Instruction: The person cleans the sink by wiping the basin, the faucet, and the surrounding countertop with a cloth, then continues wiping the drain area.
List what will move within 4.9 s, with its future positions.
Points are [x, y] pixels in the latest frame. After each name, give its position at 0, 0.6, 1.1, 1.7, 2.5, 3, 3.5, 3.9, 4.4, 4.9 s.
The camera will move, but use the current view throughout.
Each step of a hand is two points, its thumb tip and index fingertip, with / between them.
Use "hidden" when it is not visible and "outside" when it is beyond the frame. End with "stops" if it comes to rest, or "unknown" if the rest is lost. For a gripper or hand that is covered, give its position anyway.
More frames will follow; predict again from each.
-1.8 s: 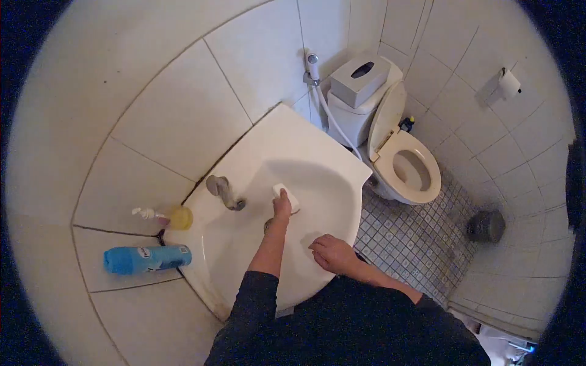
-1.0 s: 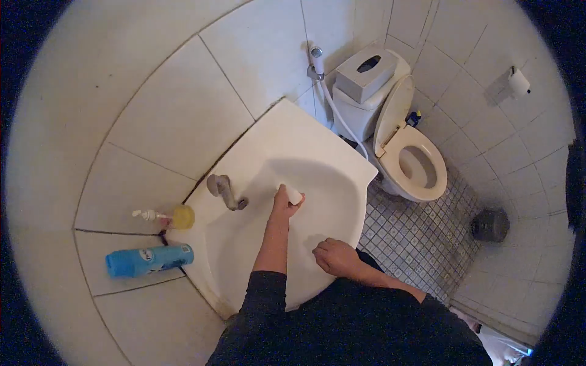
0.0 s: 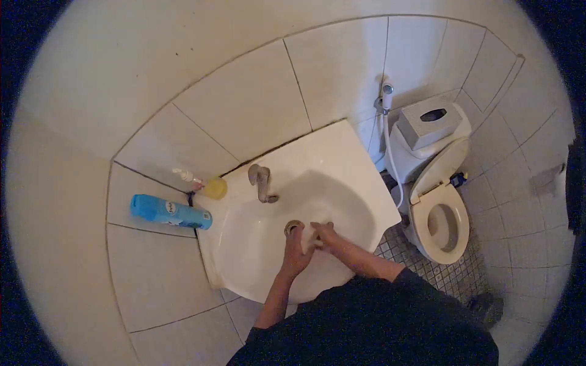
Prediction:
white cleaning sponge: [309, 237] [311, 204] [315, 204] [314, 204] [316, 206] [298, 206] [294, 213] [287, 217] [296, 212] [304, 201]
left hand: [315, 241]/[304, 223] [281, 256]/[282, 245] [278, 250]/[281, 243] [278, 249]/[280, 244] [278, 248]/[281, 243] [274, 244]/[276, 239] [262, 237]/[264, 231] [264, 238]/[266, 232] [261, 239]/[263, 232] [254, 238]/[255, 233]
right hand: [310, 220]/[321, 219] [309, 198]/[319, 199] [313, 201]/[327, 199] [309, 200]/[322, 198] [310, 203]/[323, 198] [292, 201]/[306, 206] [287, 211]/[304, 210] [280, 215]/[297, 211] [288, 210]/[307, 208] [290, 199]/[308, 200]

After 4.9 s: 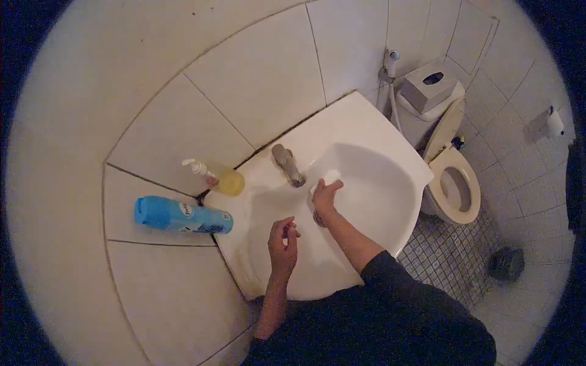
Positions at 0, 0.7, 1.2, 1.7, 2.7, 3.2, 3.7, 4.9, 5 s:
white cleaning sponge: [328, 181] [307, 197] [318, 184] [309, 195] [313, 197] [318, 194] [323, 184] [340, 186] [350, 185]
left hand: [293, 226]/[292, 220] [291, 226]/[292, 218] [292, 228]/[292, 221] [296, 228]/[295, 221] [294, 234]/[295, 227] [301, 238]/[301, 229] [305, 240]/[305, 231] [301, 239]/[302, 230] [297, 238]/[299, 230]
right hand: [314, 181]/[331, 180] [295, 199]/[316, 190] [306, 184]/[326, 181] [301, 193]/[322, 189] [306, 191]/[321, 193] [311, 193]/[322, 186] [316, 186]/[334, 178] [337, 186]/[347, 173] [344, 190]/[350, 174]

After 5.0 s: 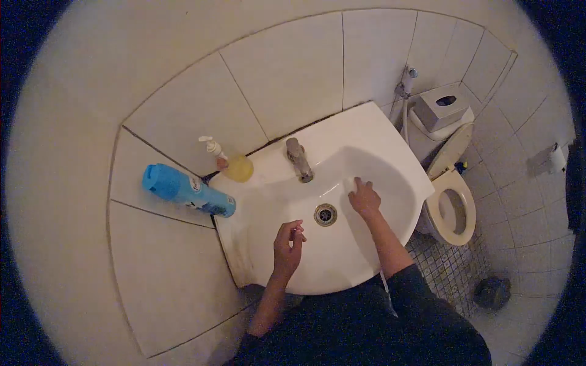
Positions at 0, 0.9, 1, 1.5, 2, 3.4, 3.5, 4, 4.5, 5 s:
white cleaning sponge: [354, 188] [337, 194] [319, 205] [314, 205] [309, 207] [316, 206] [314, 206] [349, 192] [349, 204] [348, 224]
left hand: [299, 230]/[302, 222] [303, 233]/[305, 225] [306, 233]/[309, 226] [308, 240]/[312, 233] [310, 242]/[312, 234] stops
right hand: [347, 192]/[355, 178] [326, 203]/[327, 187] [318, 206]/[319, 192] [312, 215]/[311, 196] [312, 211]/[306, 195] [315, 208]/[313, 194] [316, 211]/[311, 196] [348, 197]/[339, 183] [350, 207]/[340, 193] [352, 220]/[342, 207]

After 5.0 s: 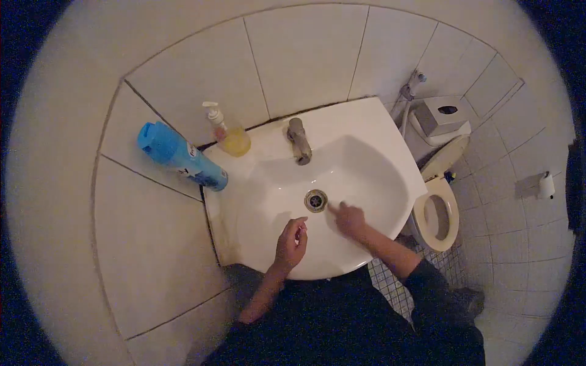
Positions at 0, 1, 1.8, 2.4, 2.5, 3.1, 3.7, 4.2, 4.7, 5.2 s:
white cleaning sponge: [339, 213] [353, 213] [356, 238] [327, 254] [348, 249] [323, 265] [359, 227] [336, 234] [317, 232] [351, 200]
left hand: [304, 228]/[306, 218] [298, 224]/[297, 214] [295, 224]/[294, 214] stops
right hand: [344, 210]/[334, 196] [343, 222]/[340, 207] [348, 252]/[337, 238] [330, 266]/[314, 253] [350, 263]/[333, 251] [332, 275]/[315, 263] [353, 244]/[342, 231] [337, 242]/[328, 226] [322, 236]/[315, 221] [342, 210]/[337, 196]

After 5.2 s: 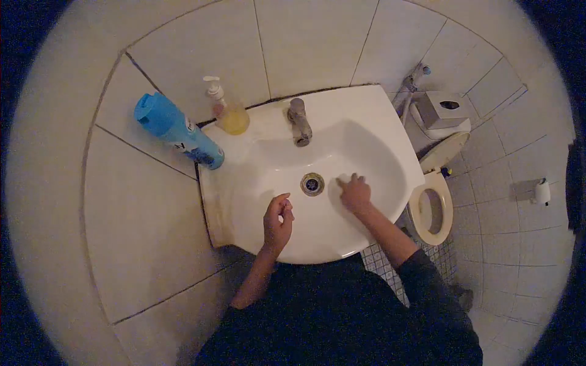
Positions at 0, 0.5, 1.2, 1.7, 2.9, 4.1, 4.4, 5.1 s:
white cleaning sponge: [347, 185] [329, 201] [351, 163] [340, 156] [321, 168] [319, 170] [300, 190] [301, 171]
right hand: [338, 195]/[334, 181] [328, 199]/[325, 186] [347, 166]/[343, 150] [342, 160]/[343, 150] [318, 174]/[317, 157] [315, 175]/[314, 160] [296, 193]/[291, 177] [302, 183]/[293, 167]

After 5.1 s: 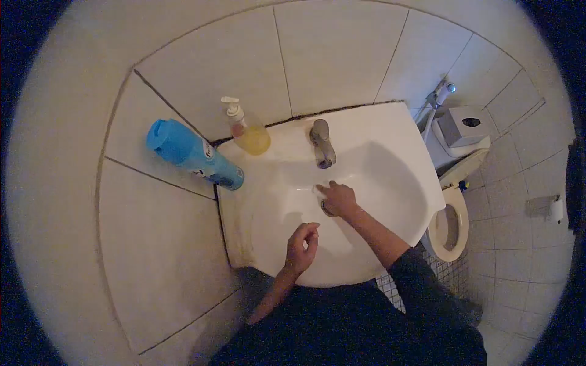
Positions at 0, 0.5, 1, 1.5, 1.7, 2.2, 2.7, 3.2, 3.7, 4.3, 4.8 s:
white cleaning sponge: [323, 192] [319, 210] [300, 205] [308, 206] [305, 214] [385, 192] [356, 144] [350, 130] [347, 144] [403, 130] [355, 144]
left hand: [314, 232]/[316, 224] [321, 240]/[324, 239] [315, 241]/[317, 242] [316, 239]/[317, 242] [316, 237]/[317, 239] [336, 215]/[335, 209] [327, 224]/[329, 219] stops
right hand: [324, 204]/[315, 188] [317, 213]/[307, 199] [301, 209]/[291, 192] [305, 217]/[296, 199] [304, 220]/[297, 201] [382, 195]/[389, 180] [353, 151]/[351, 129] [345, 142]/[343, 120] [344, 146]/[344, 124] [389, 137]/[393, 118] [358, 148]/[358, 127]

